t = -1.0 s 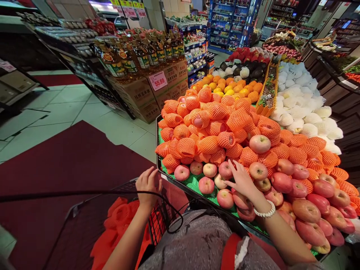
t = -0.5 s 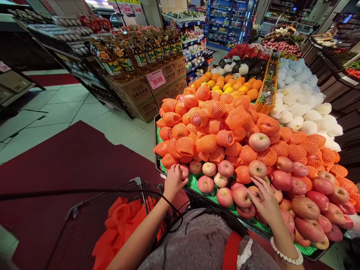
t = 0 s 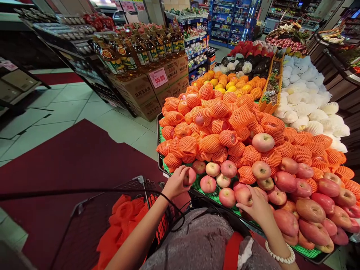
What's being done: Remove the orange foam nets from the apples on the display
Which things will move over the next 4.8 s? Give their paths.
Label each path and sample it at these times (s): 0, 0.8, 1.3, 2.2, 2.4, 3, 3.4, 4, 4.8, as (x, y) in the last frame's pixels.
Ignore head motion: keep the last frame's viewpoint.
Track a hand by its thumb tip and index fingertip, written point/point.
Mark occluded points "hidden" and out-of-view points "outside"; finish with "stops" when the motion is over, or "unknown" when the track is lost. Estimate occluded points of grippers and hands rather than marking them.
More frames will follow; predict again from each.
pink apple: (190, 176) (195, 180) (185, 171) (181, 172) stops
pink apple: (244, 196) (243, 196) (243, 195) (203, 184) (200, 187) (196, 180) (197, 179) (200, 181) (199, 182)
left hand: (190, 184)/(191, 170) (200, 193)/(195, 170) (186, 177)/(188, 165) (209, 199)/(204, 174) (207, 195)/(200, 177) (197, 186)/(198, 172) (197, 189)/(197, 170) (196, 190)/(203, 173) (228, 181)/(233, 170)
right hand: (237, 201)/(243, 185) (238, 202)/(247, 185) (238, 201)/(246, 186) (204, 192)/(204, 173) (205, 195)/(203, 176) (208, 194)/(212, 184) (203, 192)/(212, 182) (208, 196)/(213, 181) (305, 218)/(317, 207)

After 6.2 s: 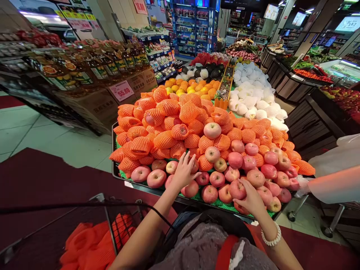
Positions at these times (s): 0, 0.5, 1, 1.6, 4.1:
red apple: (238, 190) (237, 193) (238, 192) (221, 191) hidden
left hand: (199, 172)/(195, 155) (216, 161)/(214, 145) (191, 167)/(186, 154) (154, 158)/(141, 148) (134, 163)/(152, 147)
right hand: (236, 198)/(236, 182) (236, 203)/(237, 183) (236, 186)/(236, 180) (221, 185)/(217, 174) unknown

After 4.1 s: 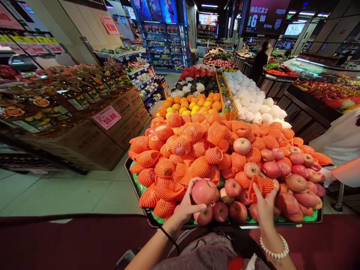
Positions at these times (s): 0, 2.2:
red apple: (204, 192) (223, 204)
left hand: (206, 210)/(202, 182) (144, 194)/(136, 203)

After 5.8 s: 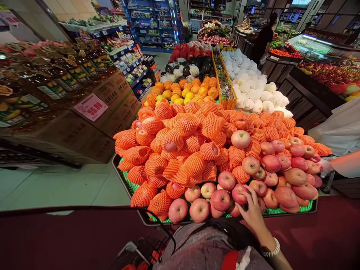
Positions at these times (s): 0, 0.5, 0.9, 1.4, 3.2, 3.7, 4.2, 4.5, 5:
red-yellow apple: hidden hidden (154, 174) (158, 177) (231, 198) (226, 184) (200, 190) stops
right hand: (238, 201)/(239, 192) (235, 200)/(240, 194) (237, 199)/(245, 190) (240, 197)/(244, 187) (234, 204)/(231, 182) (217, 192)/(227, 172) (198, 199)/(191, 183) (199, 200)/(190, 188) (219, 198)/(213, 187)

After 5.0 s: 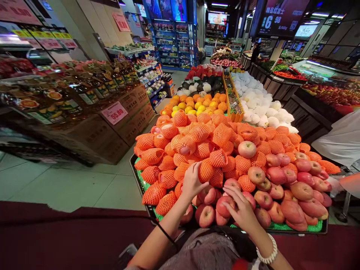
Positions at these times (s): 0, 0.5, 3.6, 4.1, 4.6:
red-yellow apple: (205, 171) (213, 193) (264, 211) stops
orange foam net: (205, 171) (213, 193) hidden hidden hidden
left hand: (207, 180)/(201, 163) (211, 203)/(210, 185) (196, 195)/(187, 179) (154, 260)/(148, 251) unknown
right hand: (226, 202)/(221, 190) (226, 191)/(219, 189) (261, 213)/(266, 194) (265, 204)/(266, 192) (263, 204)/(264, 191)

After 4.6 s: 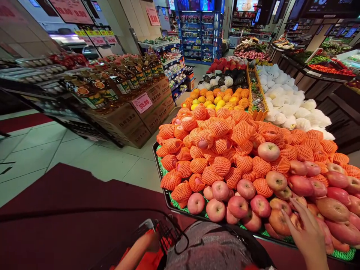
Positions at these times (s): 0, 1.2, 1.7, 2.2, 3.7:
pink apple: hidden (231, 188) (262, 228) outside (226, 169)
orange foam net: hidden (229, 186) (262, 228) (250, 264) (264, 198)
right hand: (282, 214)/(285, 201) (246, 199)/(243, 179) unknown

